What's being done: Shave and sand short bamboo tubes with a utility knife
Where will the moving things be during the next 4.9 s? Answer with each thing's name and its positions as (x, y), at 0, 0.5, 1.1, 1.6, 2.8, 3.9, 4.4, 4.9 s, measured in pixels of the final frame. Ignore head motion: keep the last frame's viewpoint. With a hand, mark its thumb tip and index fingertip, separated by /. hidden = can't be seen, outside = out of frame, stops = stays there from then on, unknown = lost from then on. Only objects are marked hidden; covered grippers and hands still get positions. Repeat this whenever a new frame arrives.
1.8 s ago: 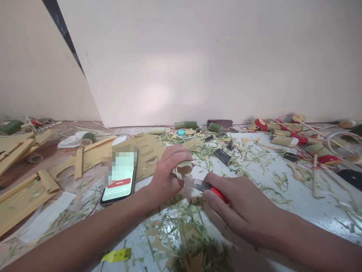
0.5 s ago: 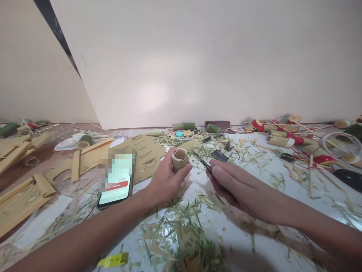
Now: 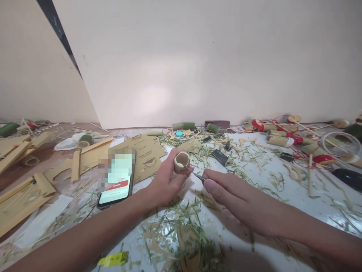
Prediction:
short hollow bamboo tube: (181, 163) (180, 164) (182, 166) (182, 164) (187, 178) stops
red and black utility knife: (218, 189) (226, 158) (226, 186) (222, 192) (223, 180) (223, 175) (224, 178) (221, 178)
left hand: (191, 166)/(189, 162) (192, 164)/(187, 163) (193, 167)/(192, 168) (196, 170)/(192, 166) (204, 187)/(203, 180) (200, 191)/(198, 187) (200, 187)/(199, 183) (199, 187)/(198, 186)
right hand: (203, 180)/(214, 197) (216, 154)/(226, 167) (210, 163)/(214, 187) (206, 174)/(219, 195) (212, 182)/(224, 187) (215, 175)/(222, 177) (213, 183)/(223, 186) (209, 186)/(219, 189)

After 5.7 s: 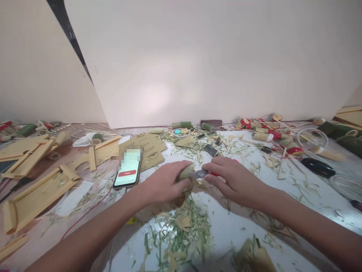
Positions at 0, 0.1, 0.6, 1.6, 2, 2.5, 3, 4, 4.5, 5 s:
short hollow bamboo tube: (186, 172) (188, 178) (188, 188) (189, 193) (188, 191) (179, 181) (186, 192) (178, 179) (183, 183) (181, 175)
red and black utility knife: (214, 173) (216, 180) (218, 196) (218, 203) (218, 197) (238, 177) (217, 202) (229, 203) (217, 223) (229, 227)
left hand: (193, 180)/(195, 173) (195, 187)/(195, 179) (194, 199)/(193, 187) (192, 205)/(197, 190) (196, 203)/(197, 188) (192, 192)/(186, 179) (190, 202)/(195, 185) (193, 190)/(182, 173) (182, 191)/(188, 176) (179, 179)/(183, 170)
right hand: (206, 175)/(205, 176) (207, 182)/(206, 183) (208, 200)/(208, 197) (207, 210)/(209, 205) (208, 204)/(209, 198) (224, 178)/(221, 174) (208, 207)/(205, 201) (220, 184)/(218, 201) (203, 202)/(212, 220) (206, 192)/(208, 213)

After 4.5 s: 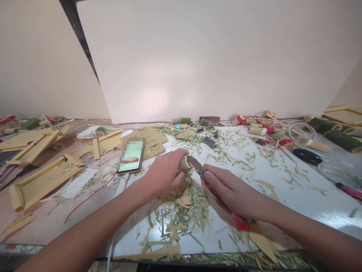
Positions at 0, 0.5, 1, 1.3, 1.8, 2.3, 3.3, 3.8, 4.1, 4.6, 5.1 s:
short hollow bamboo tube: (184, 162) (183, 156) (186, 160) (186, 161) (186, 170) (185, 171) (184, 162) (194, 166) (198, 165) (189, 166) (186, 175)
red and black utility knife: (215, 190) (225, 190) (220, 176) (219, 180) (218, 183) (215, 182) (220, 172) (220, 165) (225, 161) (230, 170) (219, 189)
left hand: (184, 169)/(189, 157) (181, 159)/(185, 151) (178, 166)/(190, 156) (174, 161)/(190, 155) (181, 165)/(192, 163) (182, 169)/(189, 168) (176, 168)/(185, 165) (182, 168)/(196, 162) (185, 167)/(200, 161) (185, 173)/(190, 163) (190, 172)/(188, 172)
right hand: (203, 173)/(210, 189) (205, 164)/(207, 182) (209, 173)/(217, 183) (206, 175)/(221, 190) (203, 183)/(218, 191) (201, 182)/(214, 189) (206, 172)/(219, 179) (200, 170)/(207, 176) (204, 166)/(209, 174) (212, 169)/(224, 178) (204, 192)/(219, 197)

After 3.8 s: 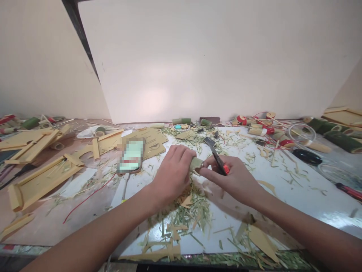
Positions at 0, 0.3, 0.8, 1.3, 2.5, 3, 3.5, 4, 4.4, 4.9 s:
short hollow bamboo tube: (194, 165) (198, 164) (190, 165) (186, 174) (188, 172) (183, 165) (196, 174) (187, 160) (187, 163) (190, 169)
red and black utility knife: (221, 164) (225, 160) (230, 169) (219, 188) (217, 181) (224, 164) (222, 170) (228, 167) (227, 189) (227, 177)
left hand: (182, 167)/(196, 161) (185, 166)/(200, 160) (185, 172)/(190, 162) (191, 171)/(188, 171) (184, 177)/(189, 173) (183, 165)/(186, 163) (192, 170)/(191, 169) (203, 164)/(195, 165) (204, 170)/(196, 169) (207, 181)/(197, 182)
right hand: (200, 169)/(207, 175) (204, 165)/(210, 173) (212, 168)/(224, 177) (204, 191)/(220, 196) (206, 185)/(219, 188) (206, 172)/(218, 179) (203, 178)/(209, 183) (214, 158)/(216, 165) (211, 168)/(219, 184) (217, 179)/(217, 180)

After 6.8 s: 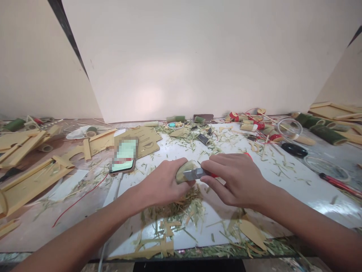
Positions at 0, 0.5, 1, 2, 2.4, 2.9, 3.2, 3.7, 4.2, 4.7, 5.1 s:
short hollow bamboo tube: (184, 171) (182, 163) (181, 161) (180, 161) (179, 161) (180, 162) (179, 161) (175, 157) (177, 159) (177, 167) (178, 169)
red and black utility knife: (213, 172) (226, 152) (207, 172) (231, 138) (205, 172) (204, 178) (204, 175) (206, 167) (218, 156) (208, 174) (208, 175)
left hand: (192, 181)/(186, 179) (193, 171)/(188, 169) (196, 168)/(193, 162) (193, 169)/(193, 162) (197, 169)/(188, 156) (200, 177)/(189, 166) (199, 172)/(188, 165) (195, 161)/(183, 164) (190, 162)/(186, 160) (197, 178)/(177, 174) (196, 178)/(172, 177)
right hand: (201, 177)/(208, 177) (217, 148)/(222, 155) (197, 172)/(199, 173) (222, 136)/(225, 142) (195, 176)/(196, 174) (193, 182)/(206, 190) (194, 177)/(206, 189) (194, 167)/(207, 177) (207, 155)/(204, 156) (199, 179)/(203, 177) (198, 179)/(204, 179)

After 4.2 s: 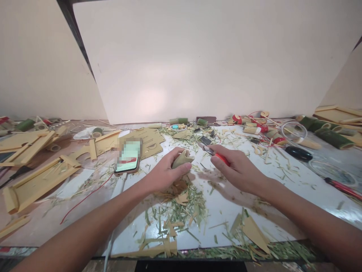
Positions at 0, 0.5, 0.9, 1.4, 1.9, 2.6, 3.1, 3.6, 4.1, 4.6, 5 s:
short hollow bamboo tube: (181, 160) (181, 168) (181, 170) (180, 164) (179, 163) (181, 171) (181, 171) (180, 173) (180, 171) (180, 168) (177, 162)
red and black utility knife: (221, 157) (211, 175) (211, 176) (215, 160) (209, 175) (210, 179) (211, 179) (210, 179) (210, 175) (209, 173) (219, 158)
left hand: (194, 163)/(190, 161) (201, 179)/(180, 175) (199, 178)/(176, 178) (197, 167)/(177, 169) (199, 175)/(178, 169) (202, 184)/(181, 179) (200, 182)/(177, 180) (199, 182)/(175, 181) (199, 174)/(177, 179) (201, 170)/(184, 182) (195, 164)/(174, 176)
right hand: (210, 157)/(208, 157) (202, 179)/(206, 178) (201, 180)/(207, 180) (209, 160)/(210, 165) (202, 178)/(202, 177) (202, 182)/(204, 185) (201, 183)/(208, 189) (201, 183)/(210, 191) (202, 177)/(205, 181) (203, 174)/(205, 174) (212, 159)/(215, 162)

